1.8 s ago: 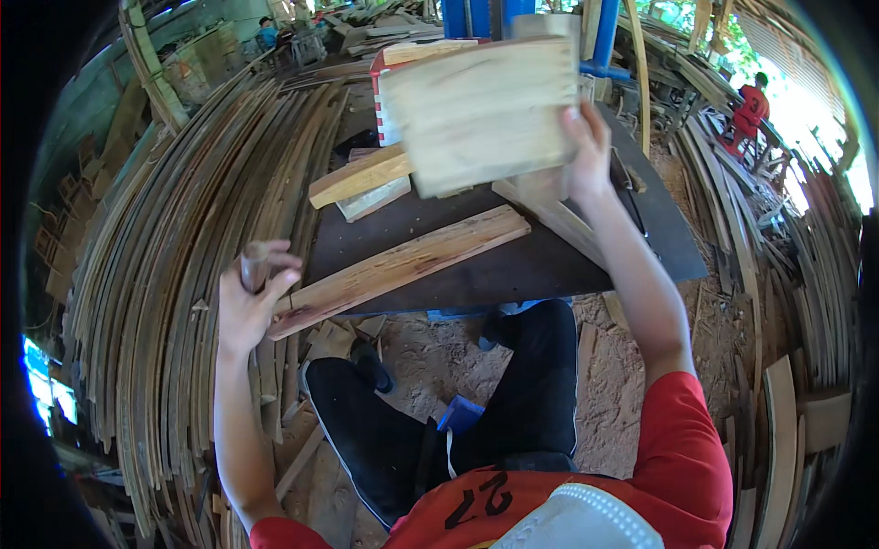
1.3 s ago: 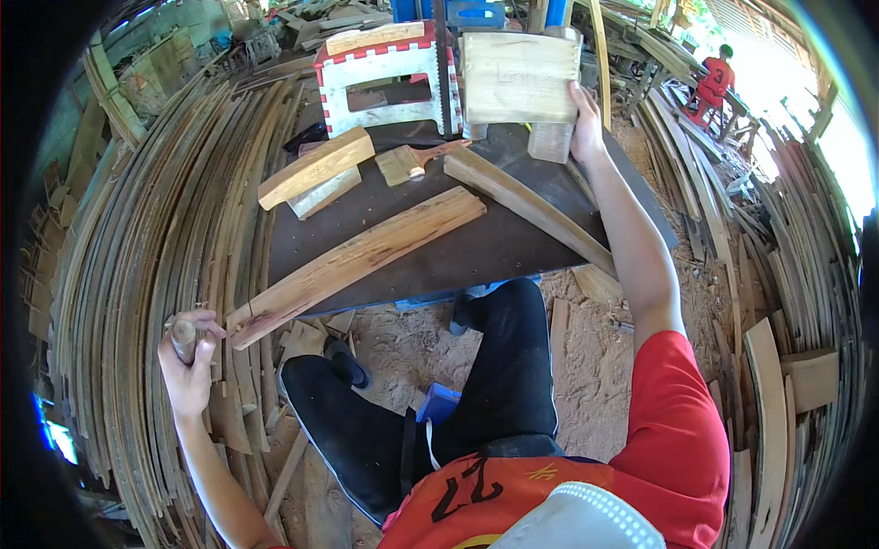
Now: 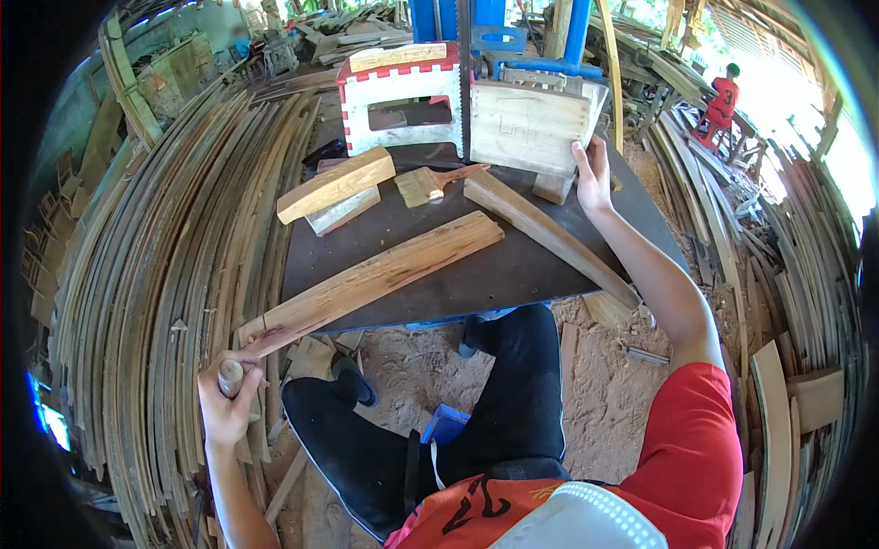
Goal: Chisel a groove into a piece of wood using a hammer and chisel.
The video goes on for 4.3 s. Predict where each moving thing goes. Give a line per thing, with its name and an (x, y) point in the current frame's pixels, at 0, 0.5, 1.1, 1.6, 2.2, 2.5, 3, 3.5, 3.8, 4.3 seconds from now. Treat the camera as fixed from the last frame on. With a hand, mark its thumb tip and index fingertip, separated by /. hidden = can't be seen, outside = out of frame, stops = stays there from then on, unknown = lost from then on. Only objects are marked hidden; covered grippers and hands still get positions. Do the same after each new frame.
small wooden stool: (533, 130) (563, 114) (551, 108) (549, 109) (554, 111) (546, 115) (543, 117) (545, 112) stops
wooden-handled chisel: (231, 375) (234, 369) (237, 372) (238, 375) (265, 377) (282, 386) (324, 387) (306, 396) (319, 394) (306, 395)
left hand: (253, 369)/(253, 363) (259, 362)/(259, 358) (263, 363)/(264, 358) (266, 367)/(264, 359) (291, 373)/(287, 364) (313, 378)/(306, 369) (360, 383)/(349, 369) (338, 391)/(329, 378) (352, 388)/(343, 374) (342, 389)/(332, 374)
right hand: (578, 142)/(582, 134) (601, 141)/(603, 138) (596, 118)/(596, 113) (588, 121)/(596, 114) (581, 131)/(606, 113) (591, 152)/(626, 108) (580, 159)/(594, 104) (558, 124)/(589, 77) (561, 124)/(589, 79) (568, 126)/(591, 79)

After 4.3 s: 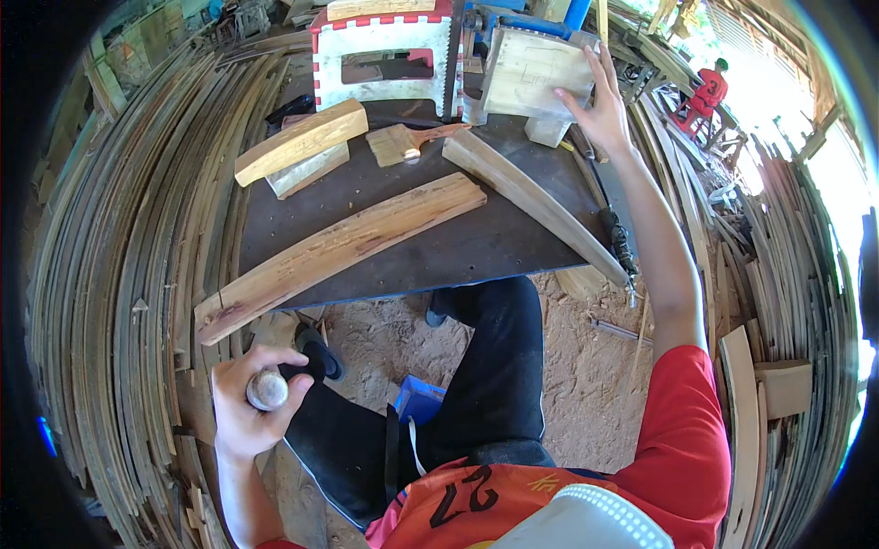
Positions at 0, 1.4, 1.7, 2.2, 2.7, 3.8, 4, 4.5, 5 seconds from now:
small wooden stool: (537, 77) (543, 82) (538, 87) (504, 118) (522, 116) (253, 474) (258, 500) (325, 483) (303, 463)
wooden-handled chisel: (268, 391) (249, 396) (247, 398) (246, 399) (248, 393) (214, 532) (241, 537) (308, 496) (314, 492)
left hand: (307, 381)/(295, 365) (287, 382)/(277, 371) (286, 382)/(277, 371) (285, 385)/(274, 373) (284, 384)/(273, 371) (226, 516)/(226, 505) (246, 520)/(253, 524) (317, 490)/(320, 500) (296, 480)/(317, 488)
right hand: (557, 92)/(587, 47) (587, 100)/(603, 95) (570, 120)/(588, 96) (534, 147)/(558, 113) (567, 121)/(598, 86) (275, 425)/(247, 374) (265, 423)/(247, 391) (244, 445)/(242, 439) (257, 465)/(254, 453)

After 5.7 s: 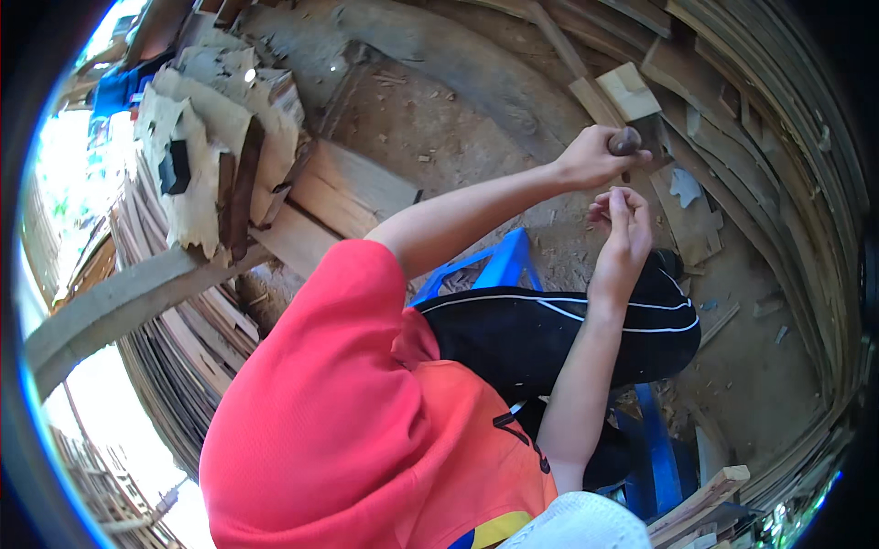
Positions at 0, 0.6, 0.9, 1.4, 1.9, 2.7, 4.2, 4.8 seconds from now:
wooden-handled chisel: (625, 144) (538, 121) (652, 321) outside outside outside outside outside
left hand: (646, 161)/(632, 168) (540, 59)/(570, 100) (728, 109)/(727, 244) unknown
right hand: (618, 195)/(611, 192) (553, 231)/(563, 209) (590, 448)/(610, 437) outside outside outside outside outside

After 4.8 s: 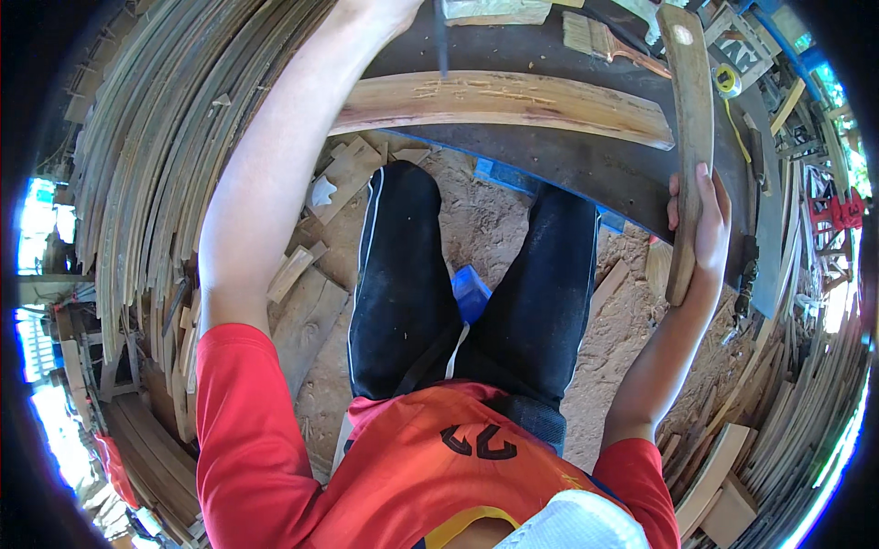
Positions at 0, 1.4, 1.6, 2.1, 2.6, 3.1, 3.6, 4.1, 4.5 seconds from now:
wooden-handled chisel: (441, 27) (501, 33) (510, 31) (592, 41) (594, 57) (593, 58) (599, 30) (591, 42) (591, 49)
long wooden club used as a mallet: (692, 144) (688, 142) (692, 145) (691, 143) (692, 142) (692, 142) (702, 143) (757, 168) (752, 175)
left hand: outside outside outside outside/(655, 49) (679, 27)/(662, 71) (675, 32)/(664, 72) outside/(646, 34) outside/(658, 59) (665, 6)/(656, 59)
right hand: (701, 163)/(681, 165) (702, 162)/(681, 168) (700, 162)/(681, 166) (702, 166)/(682, 170) (705, 165)/(684, 165) (704, 164)/(683, 167) (708, 172)/(690, 171) (770, 232)/(742, 222) (765, 233)/(735, 225)

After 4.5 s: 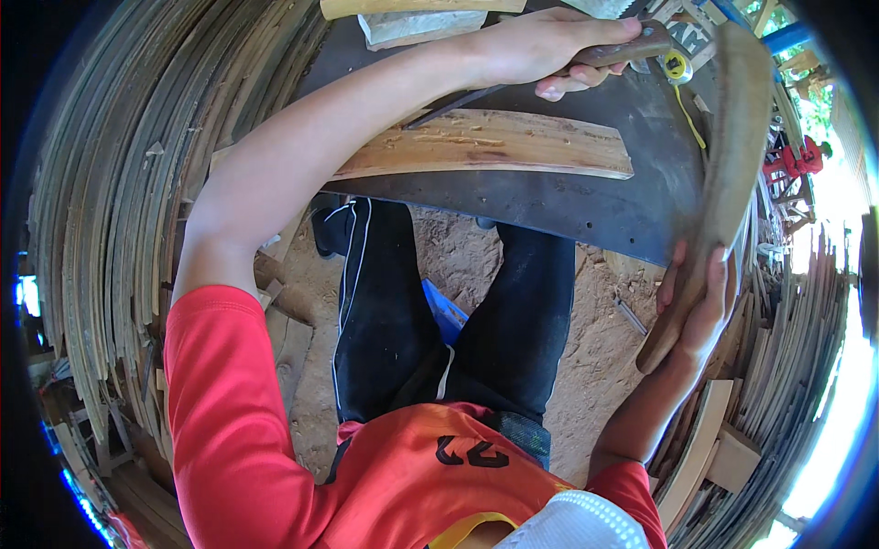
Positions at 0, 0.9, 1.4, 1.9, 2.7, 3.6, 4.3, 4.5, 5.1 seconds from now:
wooden-handled chisel: (547, 69) (576, 101) (587, 124) (453, 36) (384, 76) (356, 83) (366, 67) (366, 68) (360, 78)
long wooden club used as a mallet: (725, 203) (701, 224) (714, 244) (683, 188) (664, 161) (647, 161) (645, 158) (647, 163) (651, 162)
left hand: (636, 17)/(621, 76) (656, 83)/(616, 118) (638, 118)/(586, 138) unknown
right hand: (734, 246)/(702, 236) (695, 277)/(667, 267) (701, 278)/(670, 265) (675, 238)/(650, 230) (667, 175)/(644, 177) (651, 170)/(630, 170) (648, 170)/(627, 167) (648, 170)/(625, 164) (655, 170)/(633, 174)

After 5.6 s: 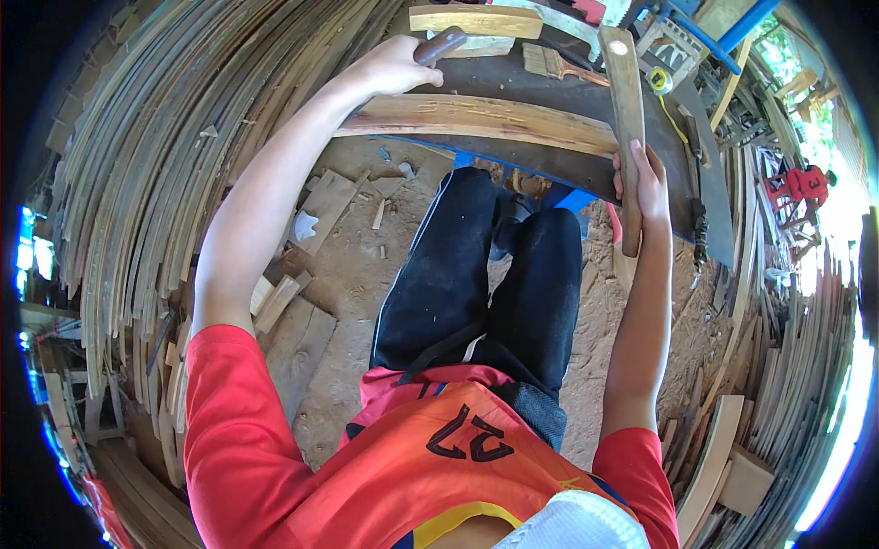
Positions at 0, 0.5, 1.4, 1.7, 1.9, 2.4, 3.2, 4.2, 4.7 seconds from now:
wooden-handled chisel: (419, 58) (447, 77) (443, 45) (438, 59) (479, 48) (556, 76) (570, 70) (588, 91) (580, 81)
long wooden club used as a mallet: (629, 137) (633, 140) (628, 142) (621, 133) (625, 138) (629, 137) (632, 135) (652, 152) (673, 217)
left hand: (441, 82)/(427, 78) (456, 108)/(453, 79) (446, 75)/(435, 55) (459, 89)/(440, 64) (499, 75)/(470, 57) (623, 64)/(607, 68) (616, 46)/(605, 64) (648, 73)/(627, 104) (623, 57)/(608, 91)
right hand: (635, 141)/(622, 150) (636, 142)/(622, 152) (628, 138)/(613, 143) (629, 136)/(615, 144) (628, 135)/(615, 144) (635, 146)/(622, 153) (636, 148)/(622, 152) (657, 178)/(643, 178) (670, 254)/(663, 247)

